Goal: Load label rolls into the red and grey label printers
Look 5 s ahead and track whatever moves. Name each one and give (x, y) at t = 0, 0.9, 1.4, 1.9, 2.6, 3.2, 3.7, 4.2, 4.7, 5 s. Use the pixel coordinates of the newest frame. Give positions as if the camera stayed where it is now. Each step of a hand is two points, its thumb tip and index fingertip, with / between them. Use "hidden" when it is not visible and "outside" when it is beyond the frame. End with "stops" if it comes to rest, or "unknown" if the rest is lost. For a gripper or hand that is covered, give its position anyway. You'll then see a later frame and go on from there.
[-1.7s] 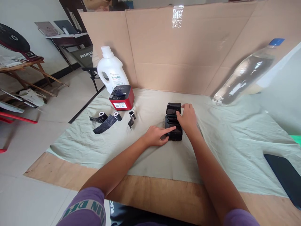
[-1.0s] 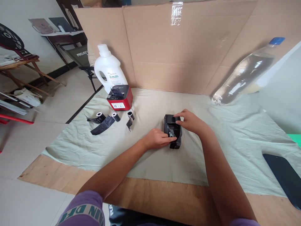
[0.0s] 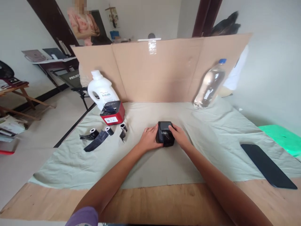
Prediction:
grey label printer: (165, 134) (214, 118) stops
red label printer: (112, 113) (112, 113) (114, 113) (118, 111) (162, 127) stops
left hand: (164, 145)/(161, 124) (217, 126)/(209, 111) (120, 105)/(118, 102) (106, 108)/(109, 111) (152, 133)/(150, 122) (154, 136)/(152, 128) (154, 137)/(151, 131) (154, 137)/(151, 126) stops
right hand: (170, 124)/(166, 124) (227, 109)/(218, 113) (164, 109)/(164, 103) unknown

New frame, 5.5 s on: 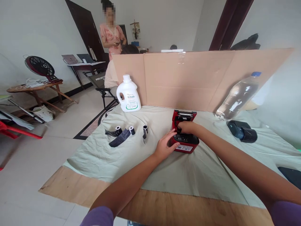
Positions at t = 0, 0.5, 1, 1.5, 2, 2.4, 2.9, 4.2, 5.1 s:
red label printer: (184, 135) (181, 135) (181, 131) (180, 133) (180, 133) (180, 133) (178, 133) (179, 132) (180, 131)
black label roll with white core: (132, 131) (132, 131) (132, 131) (132, 131) (132, 131) (132, 131) (132, 131) (129, 128) (123, 140)
black label roll with white core: (183, 128) (181, 128) (137, 120) (133, 122) (136, 121) (135, 126) (133, 125) hidden hidden
right hand: (181, 133)/(181, 133) (179, 130)/(179, 129) (137, 121)/(138, 120) (134, 123)/(136, 122) (136, 124)/(139, 120) (134, 134)/(134, 127) (136, 130)/(134, 127) (131, 131)/(127, 128) (119, 129)/(116, 126)

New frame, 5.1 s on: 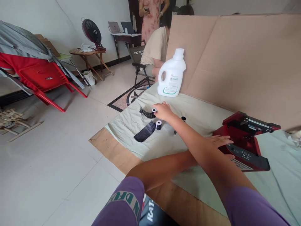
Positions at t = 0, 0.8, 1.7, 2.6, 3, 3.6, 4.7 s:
red label printer: (244, 144) (251, 156) (271, 158) (271, 158) (271, 158) (271, 158) (257, 147)
black label roll with white core: (154, 113) (245, 130) outside outside outside outside (240, 141)
black label roll with white core: (159, 125) (159, 125) (159, 125) (158, 123) (150, 118) (157, 120) (158, 122)
left hand: (235, 159)/(236, 141) (231, 151)/(230, 143) (153, 125)/(151, 122) (163, 126)/(159, 123) (154, 118)/(151, 118) (162, 122)/(158, 121) (262, 165)/(244, 174)
right hand: (155, 113)/(153, 108) (246, 127)/(240, 114) outside outside outside outside (243, 144)/(231, 136)

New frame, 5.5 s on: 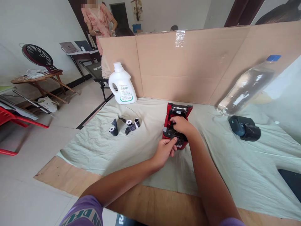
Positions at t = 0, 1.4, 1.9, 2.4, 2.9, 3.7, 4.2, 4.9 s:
red label printer: (176, 127) (176, 130) (176, 129) (163, 113) (129, 103) (130, 106) stops
black label roll with white core: (113, 131) (113, 131) (113, 131) (113, 131) (113, 131) (114, 123) (115, 118) (112, 136)
black label roll with white core: (129, 124) (129, 124) (129, 124) (129, 124) (129, 124) (129, 124) (127, 124) (115, 145)
left hand: (177, 136)/(175, 150) (166, 124)/(159, 130) (166, 126)/(163, 129) (153, 107)/(157, 106) (123, 99)/(123, 101) (124, 125)/(133, 120) (117, 120)/(113, 117) (111, 142)/(110, 139)
right hand: (174, 126)/(168, 123) (187, 129)/(187, 117) (189, 130)/(188, 120) (162, 123)/(170, 107) (128, 109)/(131, 102) (207, 144)/(207, 141) (210, 144)/(211, 140) (210, 144)/(211, 141)

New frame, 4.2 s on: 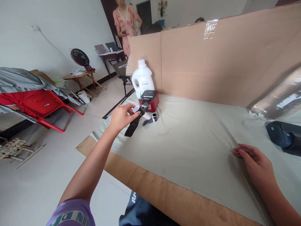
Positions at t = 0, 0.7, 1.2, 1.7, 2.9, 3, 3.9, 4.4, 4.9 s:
grey label printer: (285, 137) (285, 137) (285, 137) (285, 137) (285, 137) (290, 138) (200, 136) (197, 139) (198, 145)
black label roll with white core: (137, 110) (133, 126) (133, 121) stops
black label roll with white core: (147, 116) (135, 134) (131, 133) (128, 131) stops
left hand: (139, 112)/(136, 109) (132, 131)/(131, 128) (135, 133)/(133, 131) (151, 124)/(147, 116) (198, 157)/(197, 150) (209, 174)/(212, 160) (187, 145)/(189, 131) (183, 146)/(187, 133) (181, 143)/(188, 134)
right hand: (237, 150)/(238, 146) (237, 150)/(238, 146) (236, 150)/(237, 146) (236, 150)/(236, 146) (289, 152)/(290, 146) (295, 144)/outside (191, 142)/(212, 128) (185, 143)/(209, 132) (201, 146)/(213, 135)

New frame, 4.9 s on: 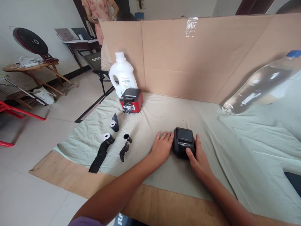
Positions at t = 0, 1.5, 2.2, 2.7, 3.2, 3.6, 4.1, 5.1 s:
grey label printer: (184, 143) (184, 141) (185, 140) (185, 132) (187, 138) (186, 139) (185, 143) (184, 139)
black label roll with white core: (109, 138) (109, 138) (109, 138) (109, 138) (109, 138) (106, 135) (177, 128) (186, 137)
black label roll with white core: hidden (184, 136) (186, 123) (138, 115) (134, 118) (131, 119) stops
left hand: (169, 143)/(175, 133) (178, 144)/(176, 133) (179, 144)/(176, 133) (179, 145)/(179, 138) (181, 145)/(174, 132) (181, 145)/(177, 133) (179, 146)/(178, 137) (180, 150)/(187, 147)
right hand: (188, 146)/(198, 132) (196, 126)/(192, 123) (191, 126)/(190, 124) (137, 117)/(137, 116) (121, 120)/(118, 117) (107, 135)/(104, 135) (179, 130)/(173, 120) (189, 121)/(187, 121)

